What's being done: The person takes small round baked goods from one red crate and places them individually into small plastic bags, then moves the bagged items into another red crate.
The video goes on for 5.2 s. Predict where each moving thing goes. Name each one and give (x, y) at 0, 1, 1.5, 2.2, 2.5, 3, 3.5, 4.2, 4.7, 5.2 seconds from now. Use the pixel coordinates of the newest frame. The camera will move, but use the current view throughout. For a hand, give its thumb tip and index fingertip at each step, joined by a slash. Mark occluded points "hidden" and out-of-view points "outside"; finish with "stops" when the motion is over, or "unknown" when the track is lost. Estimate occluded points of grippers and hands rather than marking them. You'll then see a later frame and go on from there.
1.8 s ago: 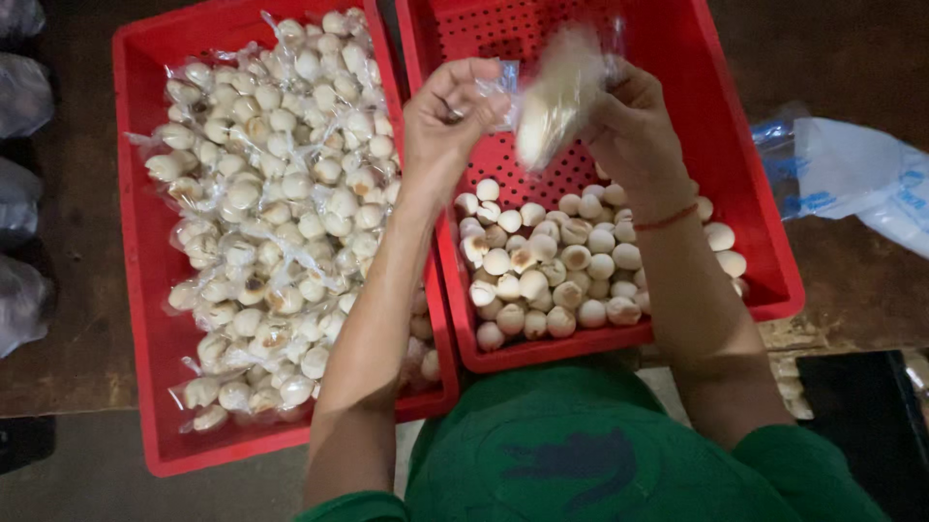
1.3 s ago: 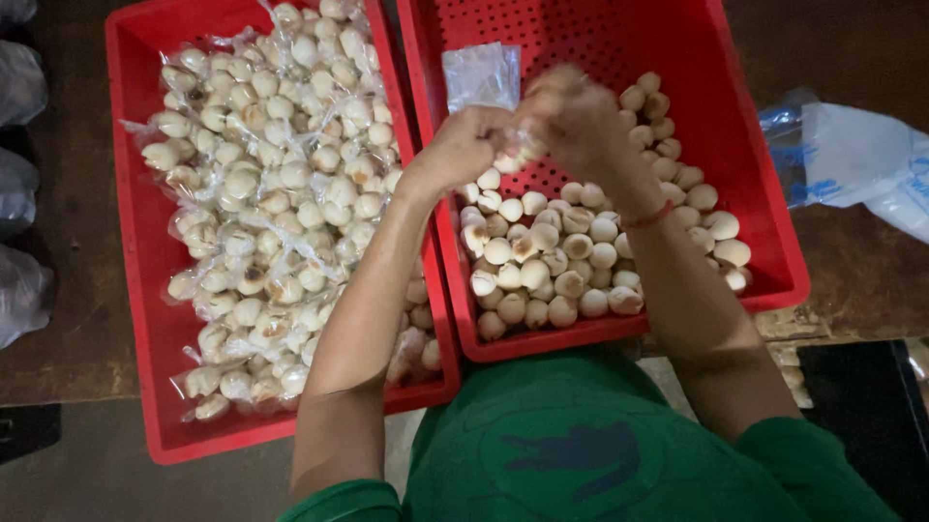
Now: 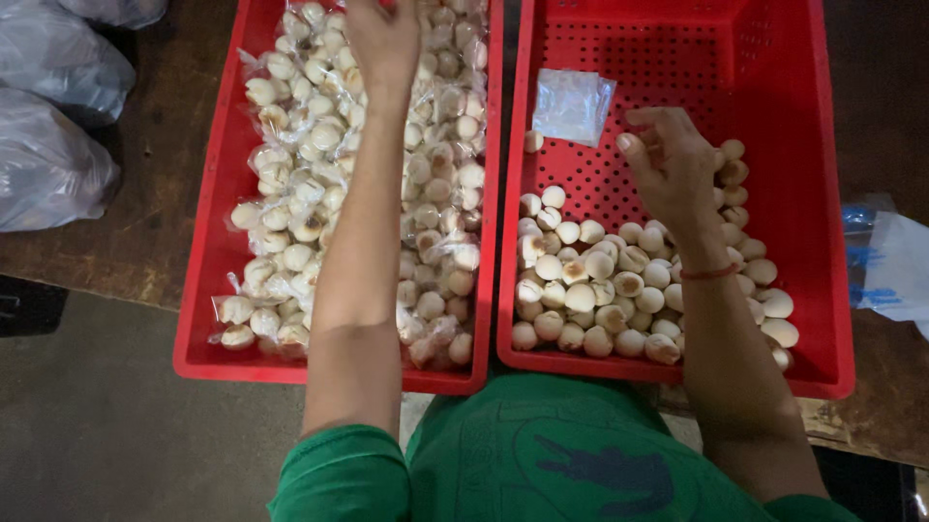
small clear plastic bag: hidden (578, 95) (629, 136) (607, 184) (609, 184) (593, 210) (627, 208) (619, 173) (603, 188) (514, 138)
left hand: outside (589, 66)/(581, 62) (632, 138)/(649, 84) (600, 152)/(600, 107) (610, 154)/(616, 118) (578, 144)/(596, 151) (650, 158)/(646, 140) (621, 126)/(622, 119) (615, 141)/(623, 145) (502, 57)/(492, 83)
right hand: (624, 135)/(632, 117) (676, 111)/(676, 105) (700, 96)/(714, 76) (627, 108)/(617, 136) (621, 128)/(637, 150) (594, 152)/(597, 156) (652, 136)/(637, 152) (664, 136)/(650, 157) (641, 154)/(654, 149) (569, 300)/(543, 256)

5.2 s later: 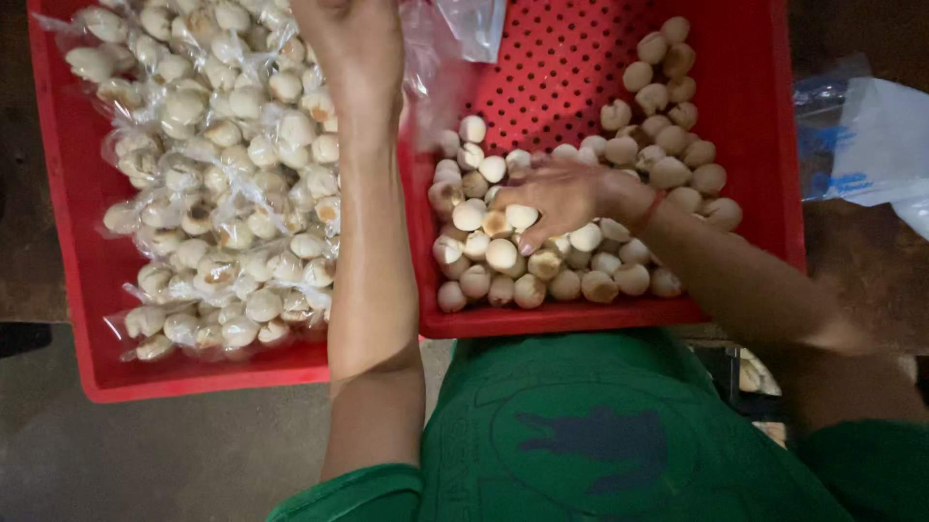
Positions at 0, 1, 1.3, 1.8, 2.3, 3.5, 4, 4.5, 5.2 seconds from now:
small clear plastic bag: (424, 73) (545, 106) (583, 86) (589, 85) outside (569, 75) hidden hidden hidden
small clear plastic bag: hidden hidden hidden hidden hidden hidden outside (602, 72) (580, 94)
handful of round pastries: (525, 212) (582, 66) (575, 112) (586, 102) outside (570, 84) hidden hidden hidden
left hand: outside/(378, 4) (551, 90)/(585, 2) (553, 82)/(588, 58) (556, 48)/(568, 36) (567, 20)/(588, 23) outside outside outside/(570, 14) (583, 18)/(574, 0)
right hand: (528, 247)/(495, 202) (605, 97)/(605, 35) (618, 55)/(600, 37) (628, 39)/(628, 54) (597, 77)/(597, 73) (613, 57)/(621, 64) (613, 55)/(619, 10) (680, 3)/(665, 28) (641, 33)/(648, 28)

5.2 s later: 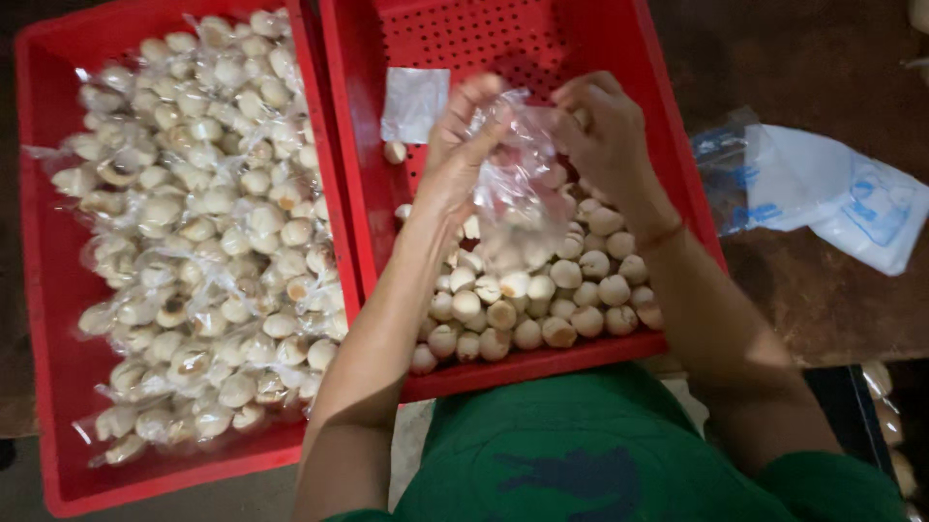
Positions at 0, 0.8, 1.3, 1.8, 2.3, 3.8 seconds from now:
small clear plastic bag: (520, 167) (491, 152) (494, 139) (512, 173) (495, 158) (528, 160)
handful of round pastries: hidden hidden (587, 122) (526, 153) (503, 140) (529, 170)
left hand: (509, 110)/(501, 98) (474, 154)/(471, 115) (480, 147)/(478, 109) (493, 168)/(498, 112) (497, 162)/(501, 121) (512, 143)/(522, 139)
right hand: (562, 115)/(568, 111) (568, 147)/(565, 114) (583, 115)/(577, 102) (525, 122)/(503, 128) (541, 102)/(503, 124) (520, 112)/(519, 113)

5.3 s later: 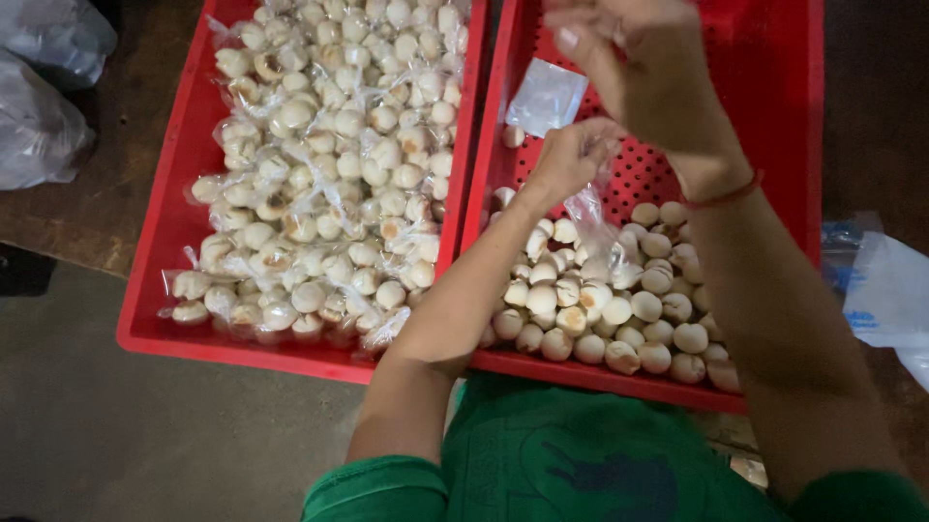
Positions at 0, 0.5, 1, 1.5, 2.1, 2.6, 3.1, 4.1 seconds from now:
small clear plastic bag: (588, 210) (606, 179) (614, 174) (606, 165) (590, 157) (580, 141) (583, 165) (659, 126)
handful of round pastries: hidden hidden hidden hidden (638, 196) (644, 178) (613, 147) (658, 135)
left hand: (607, 142)/(617, 130) (616, 125)/(616, 64) (611, 138)/(614, 117) (605, 110)/(610, 112) (575, 130)/(590, 120) (570, 151)/(577, 119) (591, 155)/(605, 118) (628, 94)/(623, 99)
right hand: (579, 28)/(565, 29) (667, 120)/(659, 138) (672, 111)/(668, 123) (686, 111)/(679, 113) (621, 210)/(630, 190) (633, 176)/(633, 168) (636, 141)/(620, 123) (716, 94)/(716, 98)

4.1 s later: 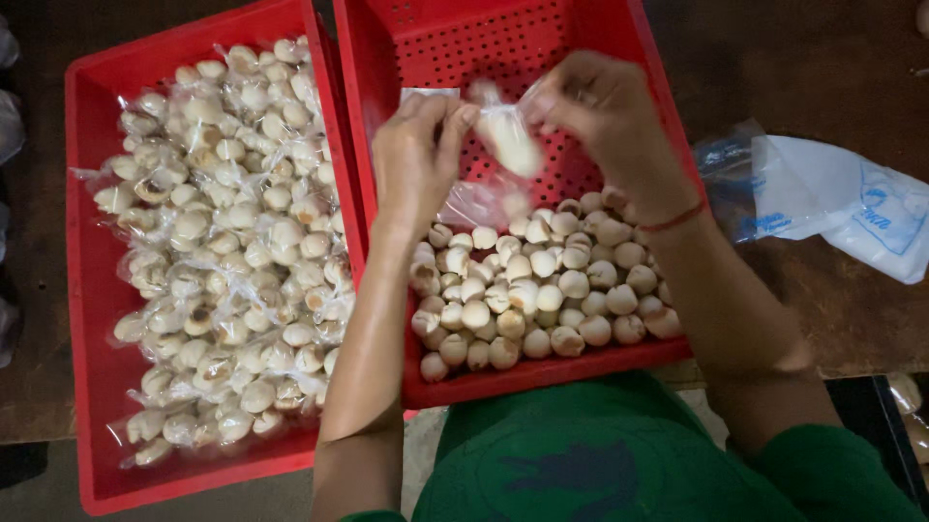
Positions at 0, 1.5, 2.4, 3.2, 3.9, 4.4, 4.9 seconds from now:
small clear plastic bag: (486, 203) (486, 203) (483, 168) (467, 163) (445, 163) (492, 145) (486, 165)
handful of round pastries: hidden hidden hidden hidden hidden (539, 140) (493, 162)
left hand: (474, 115)/(475, 119) (477, 99)/(474, 97) (470, 108)/(467, 98) (418, 108)/(423, 109) (417, 124)/(413, 107) (488, 148)/(482, 90) (483, 158)/(477, 110)
right hand: (543, 95)/(543, 99) (543, 121)/(539, 118) (470, 110)/(470, 90) (505, 161)/(510, 135) (456, 240)/(451, 215) (536, 111)/(512, 117) (521, 165)/(505, 154)

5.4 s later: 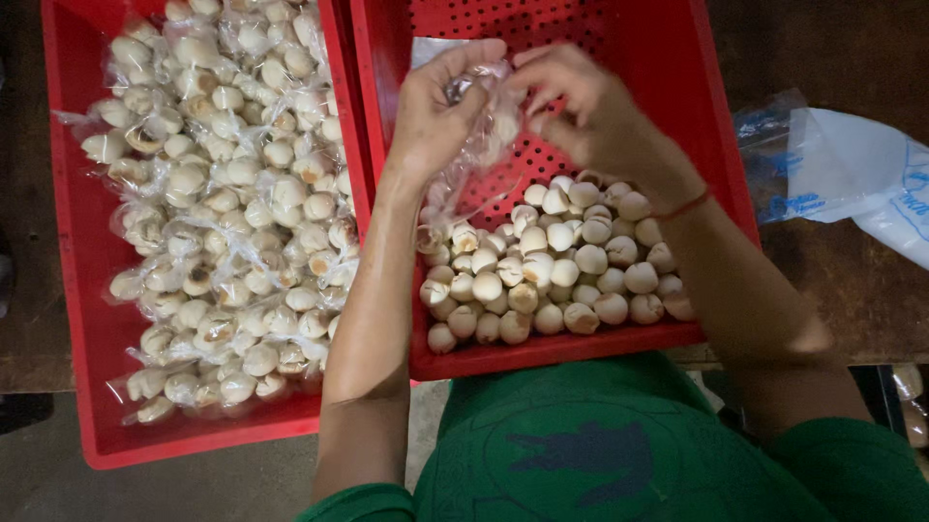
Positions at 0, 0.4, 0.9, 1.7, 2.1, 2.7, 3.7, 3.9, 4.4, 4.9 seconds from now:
small clear plastic bag: (491, 123) (525, 126) (530, 93) (539, 104) (528, 114) hidden hidden hidden hidden hidden
small clear plastic bag: hidden hidden hidden hidden hidden hidden (526, 92) (514, 101) (368, 68) (369, 48)
handful of round pastries: (493, 133) (529, 148) (530, 99) (540, 114) (532, 117) hidden hidden hidden hidden hidden
left hand: (482, 88)/(496, 51) (500, 104)/(497, 64) (503, 61)/(503, 57) (535, 83)/(532, 63) (545, 62)/(548, 52) (369, 25)/outside (505, 39)/(506, 45) (516, 37)/(516, 43) outside/(300, 21) outside
right hand: (532, 120)/(513, 97) (546, 109)/(547, 119) (575, 59)/(571, 59) (558, 74)/(541, 73) (555, 71)/(557, 60) (538, 85)/(535, 70) (569, 48)/(569, 37) (545, 60)/(555, 19) (492, 138)/(482, 79) (439, 167)/(418, 122)

